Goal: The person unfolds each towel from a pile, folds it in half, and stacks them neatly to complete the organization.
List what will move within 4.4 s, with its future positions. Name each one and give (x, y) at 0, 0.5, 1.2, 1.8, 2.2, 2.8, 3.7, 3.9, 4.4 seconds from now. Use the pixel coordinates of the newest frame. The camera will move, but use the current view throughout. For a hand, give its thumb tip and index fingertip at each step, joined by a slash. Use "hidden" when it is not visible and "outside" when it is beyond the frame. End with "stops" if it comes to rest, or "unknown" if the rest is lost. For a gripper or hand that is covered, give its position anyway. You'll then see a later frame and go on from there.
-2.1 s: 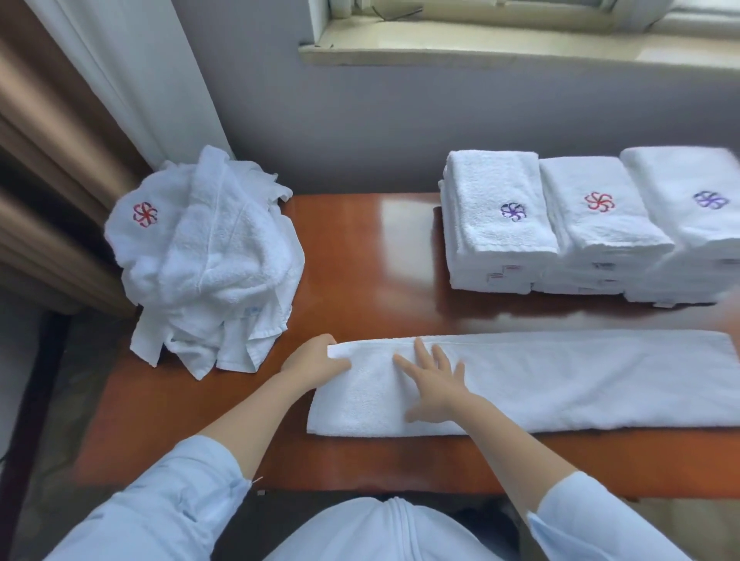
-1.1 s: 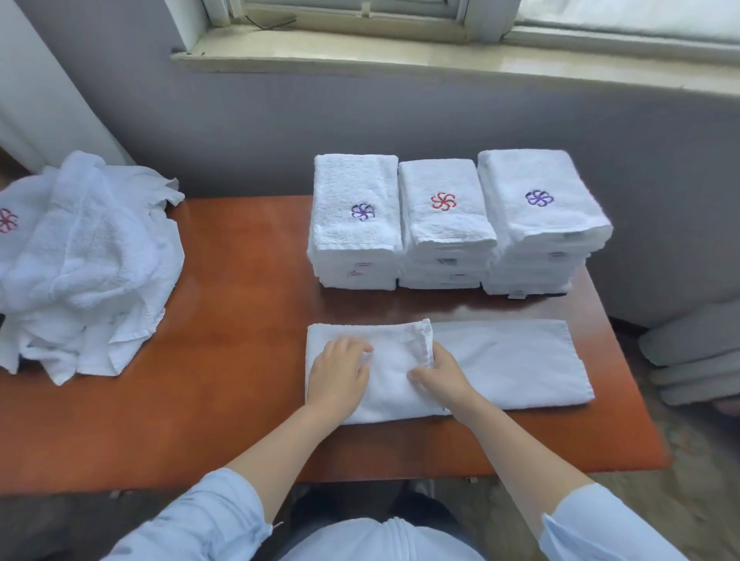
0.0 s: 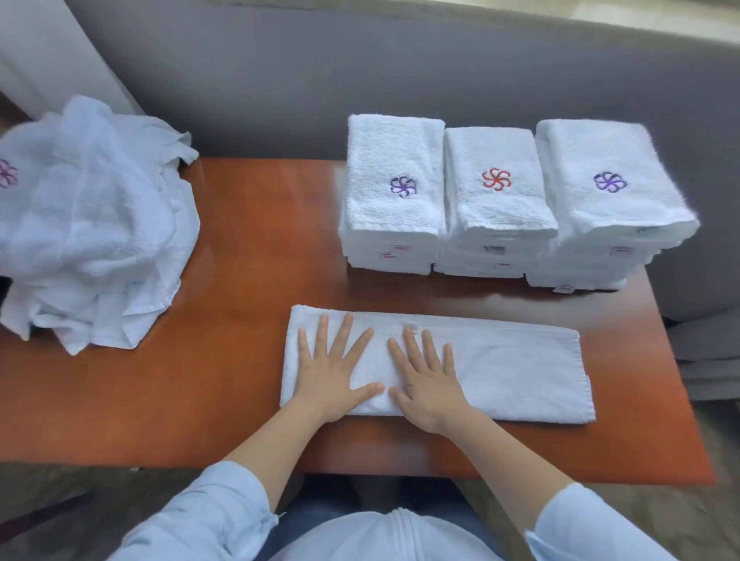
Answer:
white towel with blue flower logo: (437, 365) (390, 368) (389, 367) (403, 369) (412, 373) (358, 380) (314, 363) stops
left hand: (380, 379)/(365, 324) (366, 388)/(374, 342) (487, 391)/(492, 350) (497, 392)/(503, 348) (570, 369)/(523, 352) (368, 333)/(377, 322) (283, 336)/(303, 311) (297, 346)/(313, 315) (281, 408)/(307, 320)
right hand: (391, 383)/(395, 336) (406, 388)/(405, 350) (522, 384)/(511, 346) (543, 361)/(521, 333) (525, 351)/(526, 345) (422, 316)/(409, 314) (324, 361)/(336, 326) (307, 383)/(342, 336) (311, 400)/(338, 329)

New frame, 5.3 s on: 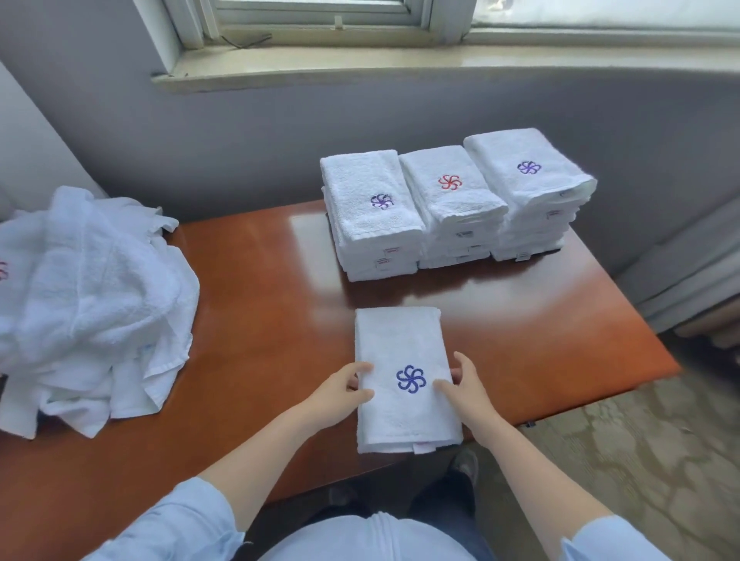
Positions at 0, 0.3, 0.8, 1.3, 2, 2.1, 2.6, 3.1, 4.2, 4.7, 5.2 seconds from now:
white towel with blue flower logo: (406, 376) (403, 383) (401, 370) (398, 249) (374, 180) (369, 189) (370, 190) (365, 179) stops
white towel with red flower logo: (75, 283) (75, 283) (75, 283) (75, 283) (75, 283) (75, 283) (75, 283) (75, 283) (85, 289) (84, 293) (154, 321)
left hand: (369, 392)/(373, 367) (363, 401)/(371, 363) (361, 383)/(378, 332) (351, 275)/(365, 212) (344, 191)/(343, 152) (342, 202)/(341, 163) (347, 202)/(337, 172) (272, 239)/(254, 216) (42, 300)/(40, 291) (20, 283)/(19, 283) (59, 284)/(62, 297)
right hand: (438, 381)/(453, 353) (440, 397)/(439, 347) (431, 384)/(427, 338) (443, 268)/(434, 214) (411, 170)/(394, 140) (406, 181)/(393, 152) (409, 190)/(401, 175) (308, 208)/(281, 189) (69, 251)/(25, 248) (98, 237)/(108, 243) (141, 242)/(158, 242)

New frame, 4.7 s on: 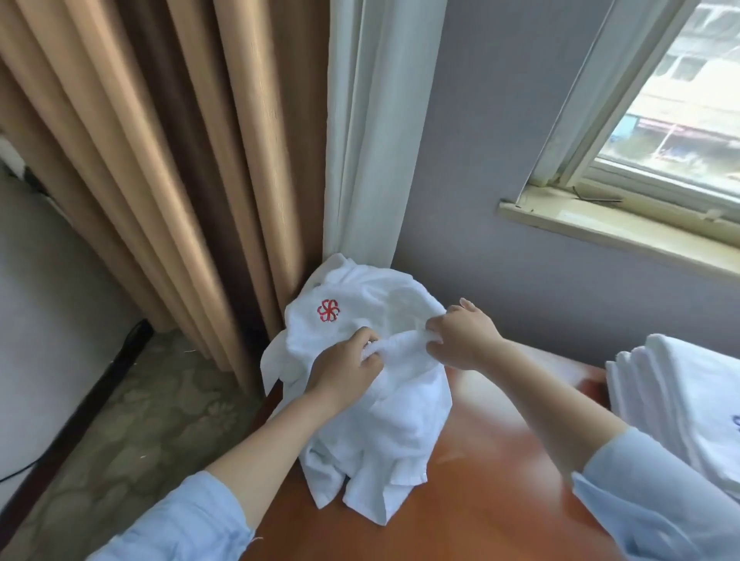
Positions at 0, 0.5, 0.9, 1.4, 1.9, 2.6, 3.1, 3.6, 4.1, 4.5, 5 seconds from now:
white towel with red flower logo: (376, 364) (469, 471) outside outside outside outside outside outside outside outside outside
left hand: (371, 355)/(373, 357) (469, 429)/(466, 444) outside outside outside outside outside outside outside outside outside
right hand: (433, 339)/(434, 345) (551, 424)/(574, 437) outside outside outside outside outside outside outside outside outside

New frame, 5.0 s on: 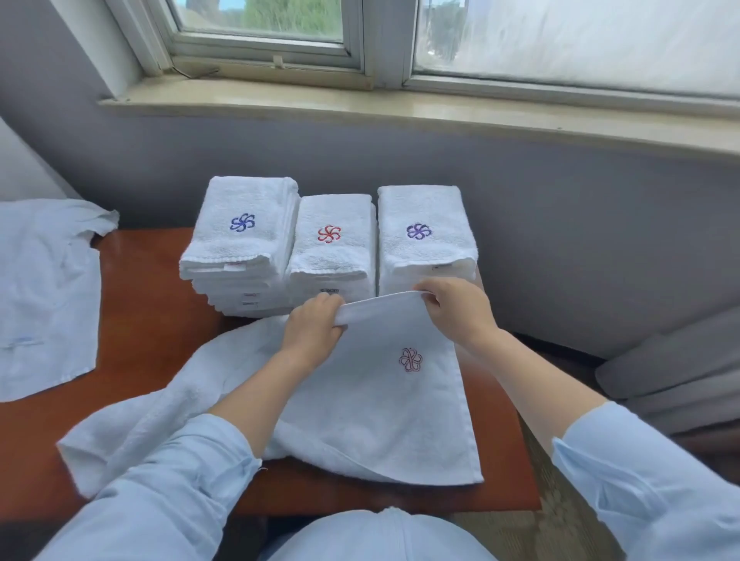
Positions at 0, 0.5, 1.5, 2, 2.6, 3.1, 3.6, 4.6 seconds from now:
white towel with red flower logo: (306, 396) (296, 410) (324, 405) (314, 401) (284, 403) (244, 390) (255, 397) (232, 414)
left hand: (343, 320)/(337, 309) (339, 385)/(348, 374) (345, 399)/(350, 384) (188, 447)/(177, 424) (146, 423)/(153, 415) (70, 405)/(58, 403) (115, 404)/(113, 374) (91, 384)/(95, 389)
right hand: (432, 290)/(413, 286) (428, 383)/(413, 384) (408, 376)/(396, 364) (215, 413)/(194, 396) (177, 355)/(172, 355) (158, 365)/(144, 328) (173, 390)/(168, 370) (160, 393)/(163, 396)

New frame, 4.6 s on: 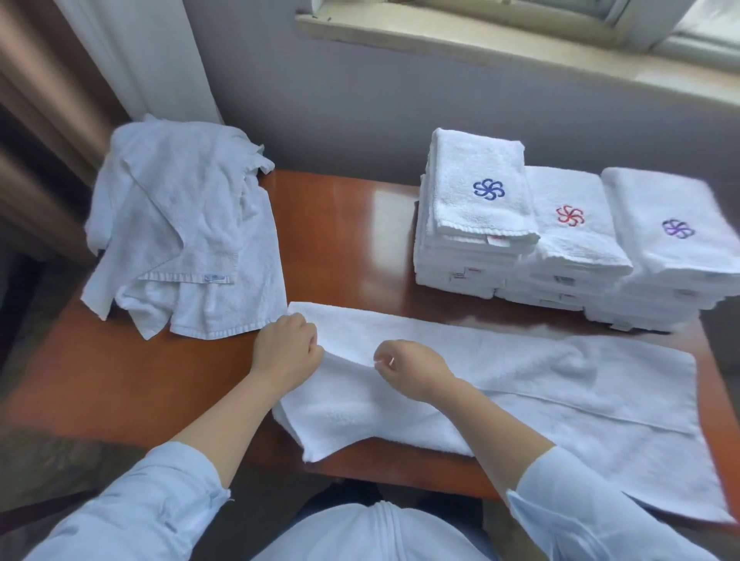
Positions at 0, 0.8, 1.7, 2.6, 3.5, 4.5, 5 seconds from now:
white towel with red flower logo: (491, 399) (484, 404) (498, 431) (445, 392) (456, 394) (525, 428) (541, 421)
left hand: (310, 338)/(308, 343) (397, 419)/(413, 405) (386, 415)/(388, 416) (376, 297)/(381, 290) (522, 414)/(526, 388) (627, 379)/(626, 354) (615, 355)/(606, 343)
right hand: (382, 359)/(377, 361) (485, 440)/(481, 421) (461, 445)/(450, 425) (458, 377)/(464, 347) (616, 433)/(600, 406) (710, 388)/(688, 367) (716, 360)/(709, 343)

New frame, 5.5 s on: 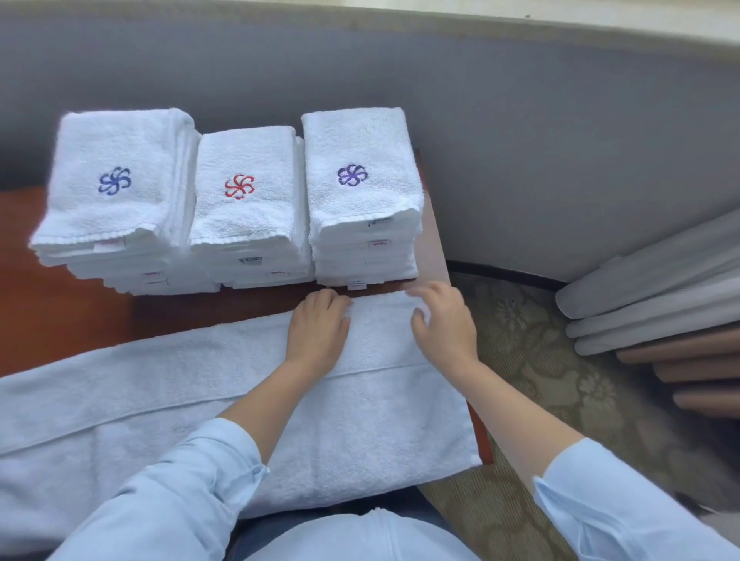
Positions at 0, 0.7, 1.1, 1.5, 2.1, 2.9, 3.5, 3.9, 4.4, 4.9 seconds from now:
white towel with red flower logo: (249, 411) (236, 422) (249, 420) (224, 429) (198, 414) (196, 420) (178, 434) (198, 434) (176, 441) (191, 385)
left hand: (343, 318)/(346, 300) (296, 381)/(285, 336) (162, 436)/(141, 390) (81, 449)/(40, 409) (17, 410)/(33, 389) (28, 430)/(34, 401) (1, 548)/(15, 516) outside/(13, 535) outside outside
right hand: (419, 308)/(409, 290) (343, 372)/(333, 326) (221, 418)/(208, 373) (118, 453)/(127, 395) (138, 386)/(134, 376) (130, 417)/(132, 398) (108, 513)/(96, 497) (161, 536)/(125, 509) (151, 477)/(155, 470) (153, 351)/(160, 351)

